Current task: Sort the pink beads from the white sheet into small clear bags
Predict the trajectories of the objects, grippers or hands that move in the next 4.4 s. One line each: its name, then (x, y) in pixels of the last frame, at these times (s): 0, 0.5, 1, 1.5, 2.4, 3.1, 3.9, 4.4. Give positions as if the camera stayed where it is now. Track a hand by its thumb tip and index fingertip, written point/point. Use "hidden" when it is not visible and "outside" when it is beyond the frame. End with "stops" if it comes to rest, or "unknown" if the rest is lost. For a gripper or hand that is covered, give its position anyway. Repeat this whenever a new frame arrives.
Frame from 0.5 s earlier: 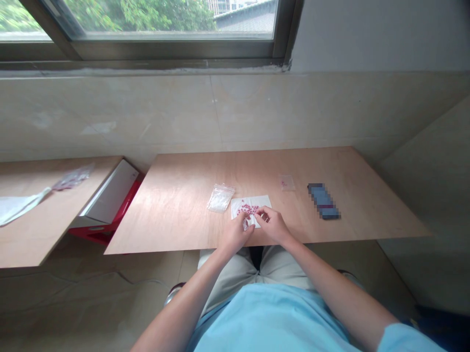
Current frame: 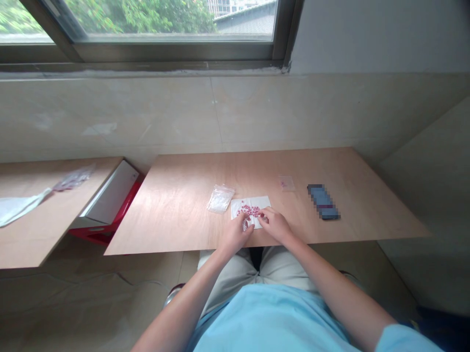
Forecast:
left hand: (252, 225)/(251, 221) (252, 225)/(251, 221) (253, 225)/(252, 223) (250, 214)/(258, 216) (254, 216)/(258, 215) (255, 216)/(256, 217) stops
right hand: (261, 217)/(258, 215) (261, 218)/(259, 218) (256, 216)/(255, 217) (258, 214)/(255, 218) (258, 214)/(256, 218) (256, 217)/(254, 222) (254, 219)/(252, 224) (256, 215)/(255, 219)

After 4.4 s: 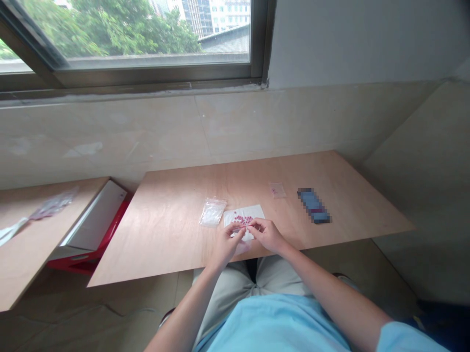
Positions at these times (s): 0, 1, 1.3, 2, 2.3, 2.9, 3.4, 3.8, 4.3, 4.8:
small clear zip bag: (244, 242) (245, 241) (245, 237) (245, 237) (246, 239) (247, 240) (244, 239) (238, 237) (245, 228) (278, 185)
left hand: (247, 228)/(247, 228) (245, 229)/(246, 226) (243, 228)/(245, 228) (243, 228)/(245, 228) (245, 229)/(247, 231) (246, 230)/(246, 232) (242, 227)/(242, 230) (233, 224)/(235, 224) (240, 228)/(238, 218) (245, 232)/(244, 221)
right hand: (248, 228)/(248, 231) (249, 228)/(248, 230) (248, 229)/(250, 229) (250, 228)/(251, 230) (249, 230)/(249, 231) (248, 230)/(248, 231) (247, 230)/(257, 238) (242, 235)/(243, 236) (249, 221)/(247, 219) (275, 183)/(279, 182)

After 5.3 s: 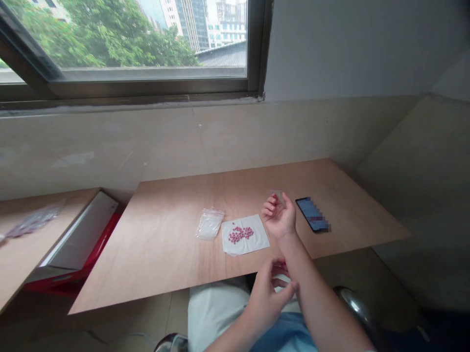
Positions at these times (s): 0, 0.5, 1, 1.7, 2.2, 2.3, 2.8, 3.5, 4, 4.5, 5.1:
small clear zip bag: hidden hidden hidden (212, 218) (215, 216) (216, 218) (240, 259) (233, 254) (230, 251) (239, 253) (239, 251)
left hand: (296, 284)/(289, 264) (293, 275)/(288, 249) (293, 276)/(286, 249) (218, 219)/(201, 209) (219, 221)/(210, 212) (226, 228)/(218, 216) (246, 264)/(248, 244) (246, 272)/(255, 257) (231, 252)/(233, 248) (243, 258)/(243, 255) (245, 254)/(243, 250)
right hand: (283, 193)/(276, 195) (293, 194)/(289, 193) (293, 197)/(288, 196) (285, 207)/(282, 210) (268, 218)/(267, 220) (265, 219)/(264, 222) (245, 268)/(237, 258) (246, 287)/(240, 280) (259, 239)/(254, 237) (258, 241)/(254, 238) (252, 239)/(251, 239)

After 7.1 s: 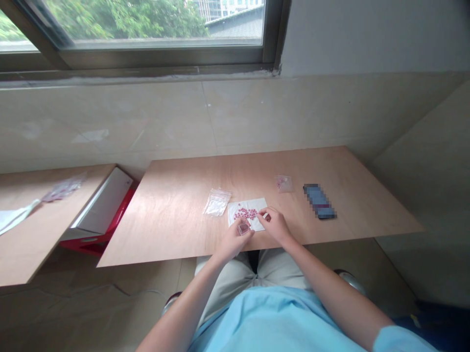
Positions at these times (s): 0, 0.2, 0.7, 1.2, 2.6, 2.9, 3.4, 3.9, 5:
right hand: (260, 215)/(259, 217) (252, 220)/(252, 220) (260, 224)/(253, 213) (260, 222)/(256, 218) (263, 221)/(259, 218) (262, 222)/(260, 220) (260, 217)/(260, 219) (259, 217)/(257, 219) (260, 226)/(256, 223)

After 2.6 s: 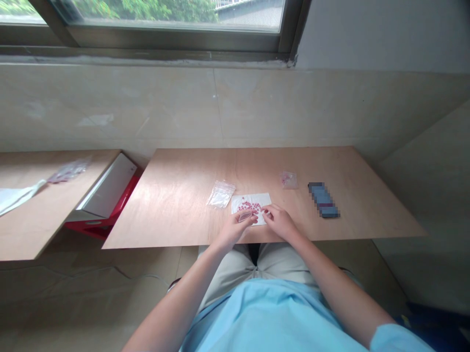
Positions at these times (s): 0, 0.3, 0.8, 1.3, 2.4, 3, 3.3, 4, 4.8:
left hand: (256, 218)/(257, 213) (256, 218)/(256, 214) (259, 222)/(256, 219) (260, 222)/(257, 217) (257, 218)/(251, 218) (261, 226)/(257, 221) (257, 219)/(254, 216) (249, 209)/(252, 205) (257, 219)/(251, 218)

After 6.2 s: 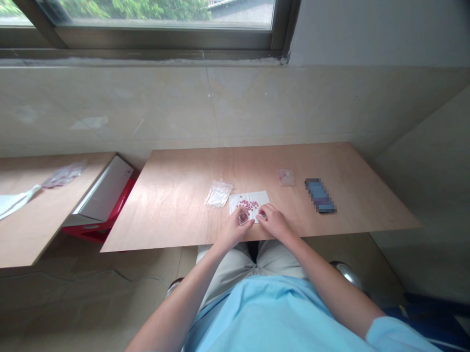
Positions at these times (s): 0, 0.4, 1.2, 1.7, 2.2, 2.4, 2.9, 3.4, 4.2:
small clear zip bag: (243, 217) (243, 218) (247, 228) (253, 237) (253, 233) (252, 232) stops
left hand: (254, 220)/(250, 216) (254, 220)/(249, 217) (255, 218)/(258, 214) (262, 225)/(259, 214) (258, 219)/(258, 222) (260, 221)/(258, 222) (259, 220)/(258, 222) (259, 220)/(258, 220) (259, 222)/(258, 225)
right hand: (259, 216)/(258, 215) (259, 215)/(259, 216) (258, 213)/(256, 213) (261, 222)/(260, 223) stops

